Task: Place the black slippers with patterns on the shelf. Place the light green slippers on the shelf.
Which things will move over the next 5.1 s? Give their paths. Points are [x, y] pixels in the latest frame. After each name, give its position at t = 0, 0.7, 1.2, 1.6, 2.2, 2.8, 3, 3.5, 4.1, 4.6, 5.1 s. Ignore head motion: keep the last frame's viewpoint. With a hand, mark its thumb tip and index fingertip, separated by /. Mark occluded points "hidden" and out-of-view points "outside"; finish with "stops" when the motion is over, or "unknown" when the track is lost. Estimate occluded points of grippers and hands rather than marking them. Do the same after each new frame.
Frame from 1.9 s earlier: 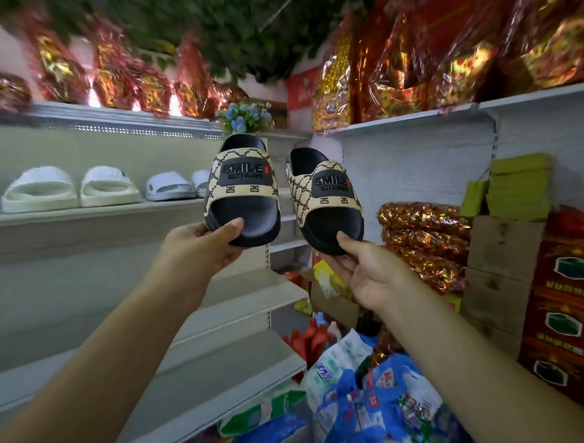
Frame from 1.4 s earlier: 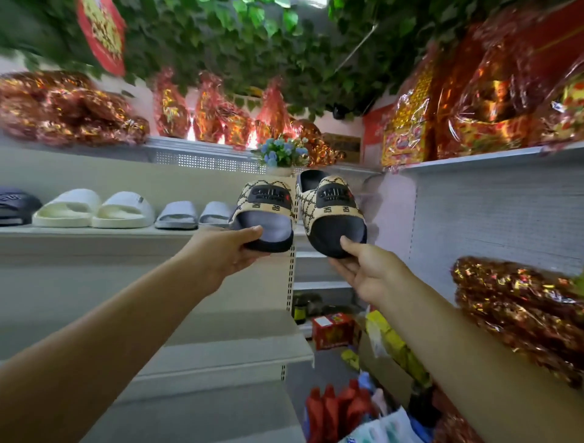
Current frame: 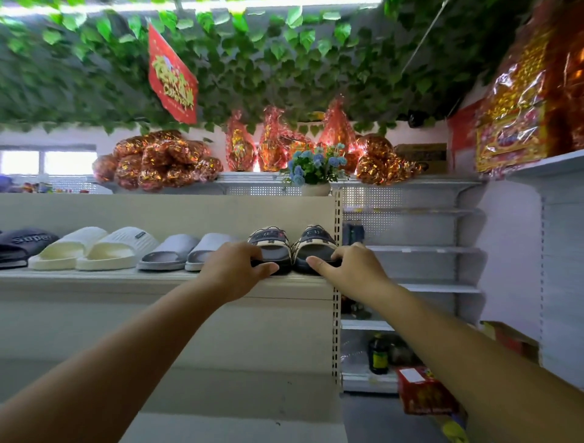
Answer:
black slide with beige patterned strap: [315, 248] [313, 248] [317, 259] stops
left hand: [275, 264]/[259, 271] [268, 265]/[256, 266] [199, 376]/[210, 320] outside unknown
right hand: [308, 258]/[329, 267] [303, 261]/[325, 268] [247, 387]/[279, 313] outside unknown

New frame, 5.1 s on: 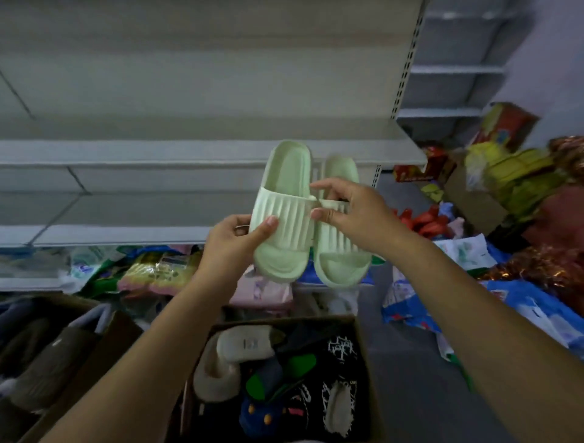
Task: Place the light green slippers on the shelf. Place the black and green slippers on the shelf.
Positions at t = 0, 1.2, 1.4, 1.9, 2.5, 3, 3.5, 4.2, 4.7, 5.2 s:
light green ribbed slipper: [285, 212] [340, 144] [341, 141] [354, 128] [353, 130] stops
light green ribbed slipper: [340, 224] [387, 148] [386, 144] [384, 126] stops
black slide with green insole: [280, 375] [280, 375] [280, 375] [280, 375] [280, 375] [280, 375] [280, 375] [280, 375] [292, 385] [320, 394]
left hand: [276, 220]/[269, 225] [341, 131]/[323, 151] [361, 156]/[335, 146] [366, 144]/[334, 121] [364, 148]/[336, 122] [353, 150]/[331, 130] [274, 287]/[261, 261] [233, 414]/[215, 407] [260, 383]/[247, 398] [312, 375]/[314, 384]
right hand: [310, 213]/[311, 188] [373, 126]/[381, 130] [381, 150]/[395, 141] [382, 131]/[397, 122] [383, 130]/[397, 120] [385, 151]/[395, 135] [319, 288]/[327, 252] [273, 385]/[286, 373] [286, 374]/[298, 380] [329, 378]/[332, 373]

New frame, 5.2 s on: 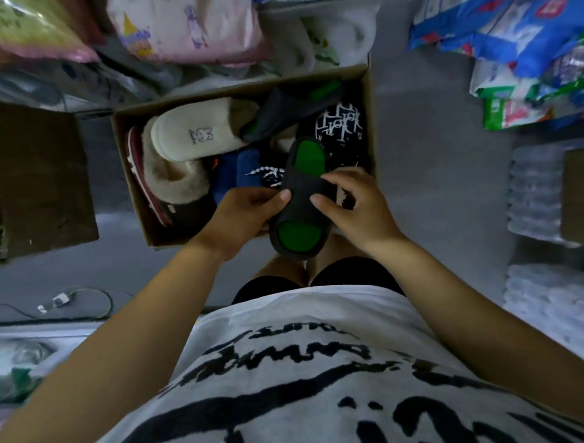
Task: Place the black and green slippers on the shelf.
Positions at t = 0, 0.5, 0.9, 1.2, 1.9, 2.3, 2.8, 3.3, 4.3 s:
black slide with green insole: [304, 196] [336, 165] [353, 152] [355, 148] [353, 153] [355, 157] [280, 94] hidden hidden
black slide with green insole: [290, 108] [290, 108] [297, 105] [302, 119] [301, 129] [299, 134] [172, 93] hidden hidden
left hand: [287, 193]/[291, 200] [293, 157]/[291, 166] [274, 110]/[266, 125] [288, 145]/[276, 147] [273, 161]/[268, 165] [282, 166]/[283, 165] [159, 172]/[155, 158] outside unknown
right hand: [312, 198]/[318, 183] [333, 171]/[336, 171] [347, 160]/[361, 158] [350, 158]/[360, 155] [348, 167]/[362, 159] [352, 161]/[361, 156] [284, 116]/[295, 88] unknown

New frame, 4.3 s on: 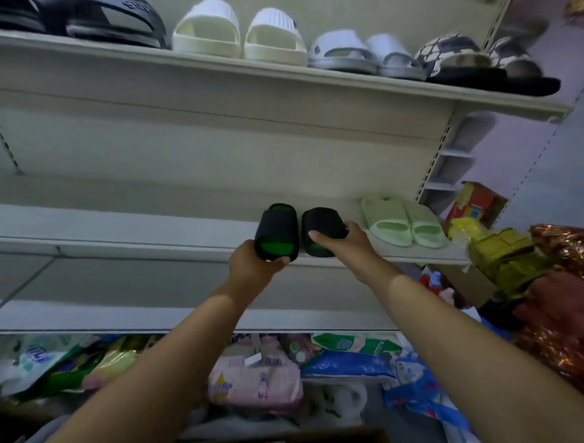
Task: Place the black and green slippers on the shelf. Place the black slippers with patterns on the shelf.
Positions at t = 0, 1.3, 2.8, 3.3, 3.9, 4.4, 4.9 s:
black slide with green insole: [323, 230] [332, 212] hidden hidden hidden hidden hidden
black slide with green insole: [277, 232] [295, 210] hidden hidden hidden hidden hidden
left hand: [287, 257]/[267, 251] [300, 233]/[280, 209] outside outside outside outside outside
right hand: [306, 233]/[331, 229] [325, 232]/[349, 207] outside outside outside outside outside

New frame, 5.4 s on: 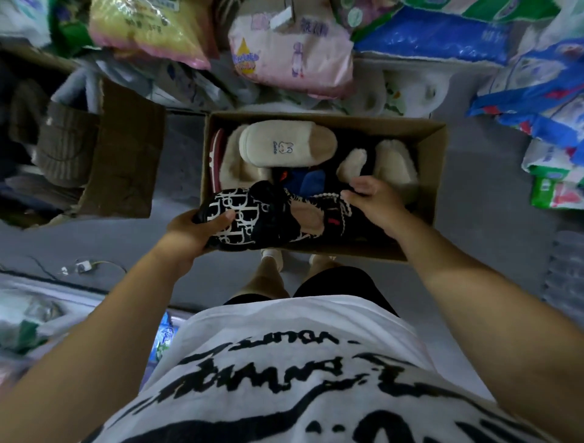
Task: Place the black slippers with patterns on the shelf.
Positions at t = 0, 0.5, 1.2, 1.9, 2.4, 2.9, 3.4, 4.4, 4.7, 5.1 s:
black bow slipper with white lettering: [260, 217] [242, 242] [254, 222] [206, 251] [202, 252] [207, 257] [161, 258] [111, 228] [117, 226] [117, 228]
black fluffy slipper with pearls: [343, 192] [346, 196] [397, 195] [390, 195] stops
blue and orange plush slipper: [303, 181] [303, 181] [303, 181] [317, 202] [335, 215] [390, 191] [370, 178] stops
dark slipper with beige fur lining: [241, 167] [241, 167] [241, 167] [241, 167] [241, 167] [241, 167] [241, 167] [318, 177] [317, 190] [317, 190]
left hand: [233, 212]/[227, 211] [213, 244]/[215, 252] [223, 220]/[225, 223] [180, 266]/[187, 268] [177, 266]/[185, 265] [187, 259]/[198, 258] [143, 270]/[158, 265] [104, 234]/[127, 231] [109, 240]/[127, 235] [111, 248]/[137, 248]
right hand: [342, 192]/[350, 182] [334, 214]/[349, 191] [381, 213]/[394, 186] [309, 186]/[328, 196] [341, 205]/[348, 213] [386, 207]/[399, 218] [280, 203]/[293, 187] [290, 202]/[300, 182] [240, 187]/[246, 195] [264, 164]/[259, 182]

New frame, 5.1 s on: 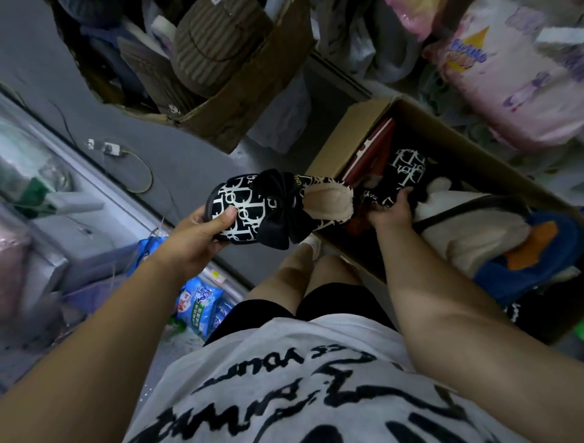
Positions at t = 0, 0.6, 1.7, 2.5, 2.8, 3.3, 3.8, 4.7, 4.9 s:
black bow slipper with white lettering: [278, 208] [275, 212] [298, 126] hidden hidden hidden hidden hidden hidden
black bow slipper with white lettering: [394, 183] [411, 195] [422, 248] outside hidden hidden hidden hidden hidden
left hand: [241, 214]/[240, 207] [231, 220]/[233, 211] [237, 149]/[248, 141] outside unknown
right hand: [408, 183]/[379, 191] [436, 201]/[411, 205] [455, 238]/[463, 216] unknown

